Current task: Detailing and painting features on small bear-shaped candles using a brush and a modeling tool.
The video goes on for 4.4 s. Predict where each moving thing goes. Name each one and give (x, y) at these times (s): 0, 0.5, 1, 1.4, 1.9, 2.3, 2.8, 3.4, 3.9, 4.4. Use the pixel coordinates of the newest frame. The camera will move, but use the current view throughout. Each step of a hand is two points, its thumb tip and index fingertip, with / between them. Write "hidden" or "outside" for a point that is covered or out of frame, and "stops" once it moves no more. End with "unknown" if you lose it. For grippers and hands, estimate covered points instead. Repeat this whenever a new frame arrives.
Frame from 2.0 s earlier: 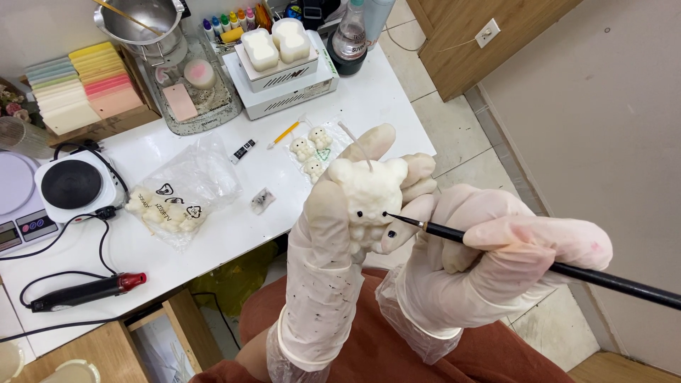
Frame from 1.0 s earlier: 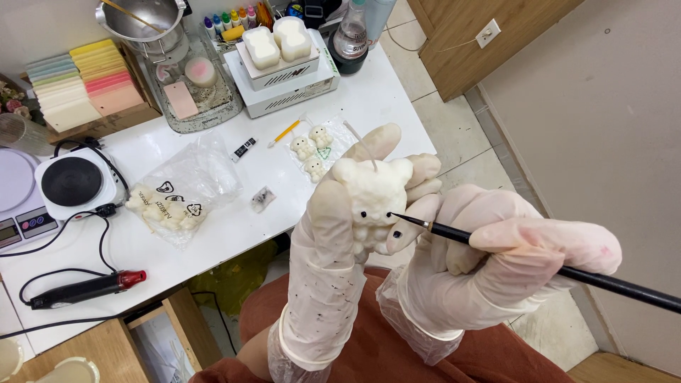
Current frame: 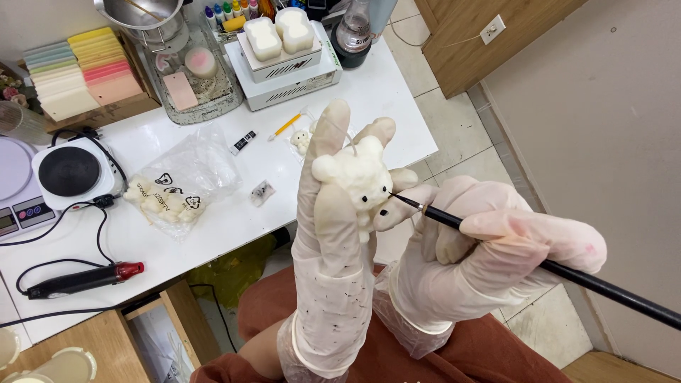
left hand: (322, 190)/(334, 114) (332, 191)/(334, 114) (343, 196)/(335, 117) (341, 197)/(341, 123) (339, 197)/(341, 118) (344, 195)/(341, 118) (347, 193)/(343, 124) (350, 190)/(343, 123) (342, 195)/(342, 118) (346, 183)/(345, 122)
right hand: (530, 255)/(495, 231) (532, 252)/(515, 215) (535, 250)/(510, 227) (528, 251)/(505, 219) (523, 251)/(508, 228) (530, 249)/(510, 226) (538, 246)/(510, 228) (536, 250)/(504, 227) (535, 249)/(506, 228) (541, 247)/(508, 222)

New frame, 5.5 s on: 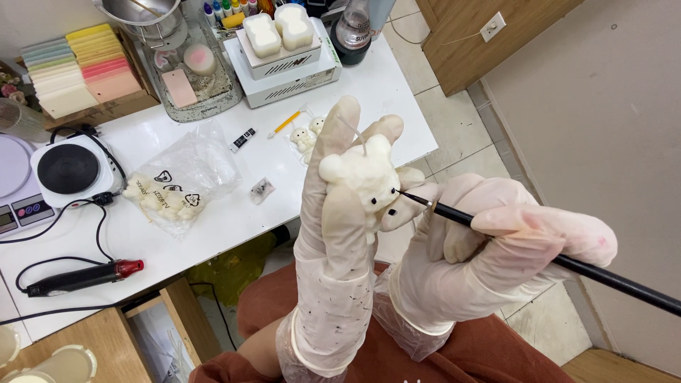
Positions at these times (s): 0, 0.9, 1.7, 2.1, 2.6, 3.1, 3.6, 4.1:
large white bear candle: (363, 184) (372, 179) (376, 179) stops
left hand: (348, 192)/(344, 120) (312, 178)/(372, 107) (313, 173)/(378, 105) (314, 167)/(377, 98) (313, 173)/(380, 107) (315, 175)/(380, 109) stops
right hand: (546, 245)/(506, 223) (552, 240)/(523, 221) (547, 240)/(509, 225) (547, 239)/(520, 230) (547, 245)/(511, 228) stops

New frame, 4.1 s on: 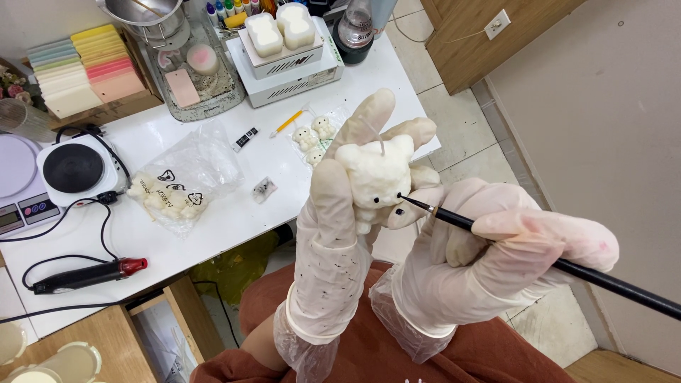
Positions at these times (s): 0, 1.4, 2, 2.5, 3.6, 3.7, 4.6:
large white bear candle: (378, 182) (377, 181) (374, 180) (375, 180) (232, 148) (228, 152) (191, 218)
thin black paintbrush: (549, 260) (549, 259) (550, 253) (546, 252) (508, 199) (483, 204) (361, 181)
left hand: (317, 175)/(381, 108) (315, 172)/(380, 106) (314, 170)/(375, 102) (314, 168)/(379, 97) (170, 138)/(224, 92) (170, 143)/(223, 98) (144, 214)/(187, 185)
right hand: (546, 245)/(512, 230) (549, 248)/(517, 231) (551, 235)/(513, 228) (543, 243)/(481, 233) (495, 154)/(469, 161) (457, 149)/(447, 146) (360, 177)/(352, 154)

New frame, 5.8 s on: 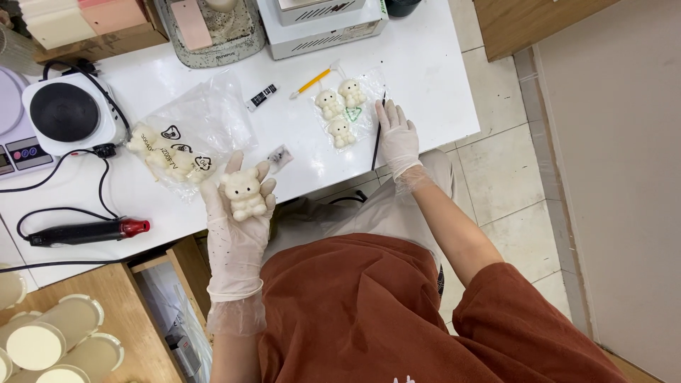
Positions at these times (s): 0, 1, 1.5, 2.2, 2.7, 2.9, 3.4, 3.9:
large white bear candle: (244, 195) (227, 208) (202, 226) (184, 237) (187, 239) (186, 237) (186, 236) (184, 229)
thin black paintbrush: (378, 133) (365, 119) stops
left hand: (198, 184)/(237, 156) (181, 204)/(218, 171) (154, 229)/(190, 193) (134, 242)/(174, 204) (138, 246)/(178, 206) (136, 245)/(176, 203) (137, 244)/(177, 202) (133, 237)/(174, 197)
right hand: (388, 129)/(380, 100) (451, 140)/(443, 87) (291, 175)/(285, 136) (278, 140)/(285, 133) (285, 154)/(289, 138) (289, 150)/(289, 133) (279, 159)/(277, 133) (281, 116)/(291, 112)

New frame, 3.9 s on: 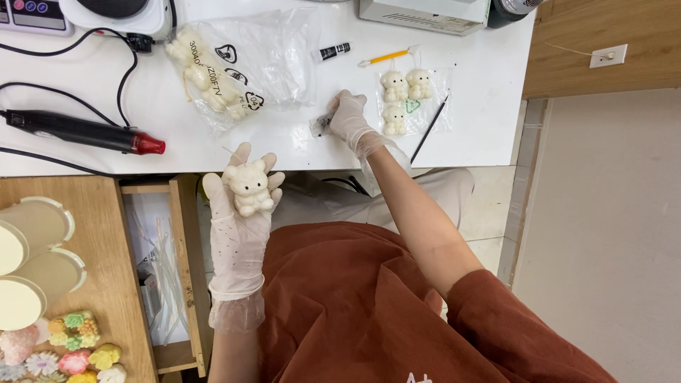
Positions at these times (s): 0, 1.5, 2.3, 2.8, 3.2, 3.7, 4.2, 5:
large white bear candle: (250, 187) (362, 166) (634, 245) (670, 316) outside outside outside outside
yellow modeling tool with white tips: (388, 56) (486, 74) outside outside outside outside outside outside
left hand: (202, 180)/(244, 147) (307, 133)/(377, 98) (665, 200)/outside outside outside outside outside outside
right hand: (338, 96)/(346, 95) (465, 53)/(477, 48) outside outside outside outside outside outside

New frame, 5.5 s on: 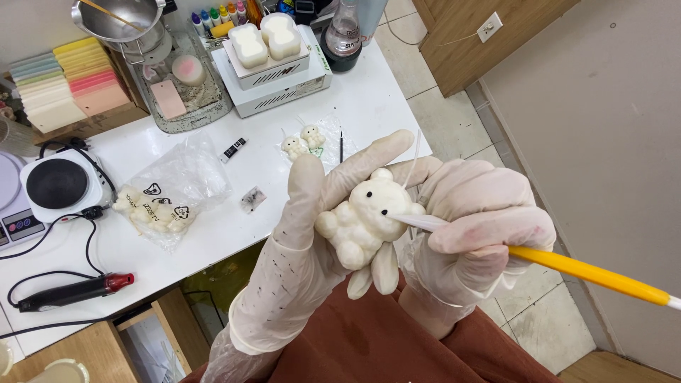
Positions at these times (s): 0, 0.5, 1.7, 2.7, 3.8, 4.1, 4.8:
left hand: (286, 148)/(400, 144) (294, 152)/(401, 148) (288, 157)/(405, 149) (292, 163)/(402, 151) (291, 168)/(404, 154) (294, 162)/(405, 152) (295, 165)/(411, 156)

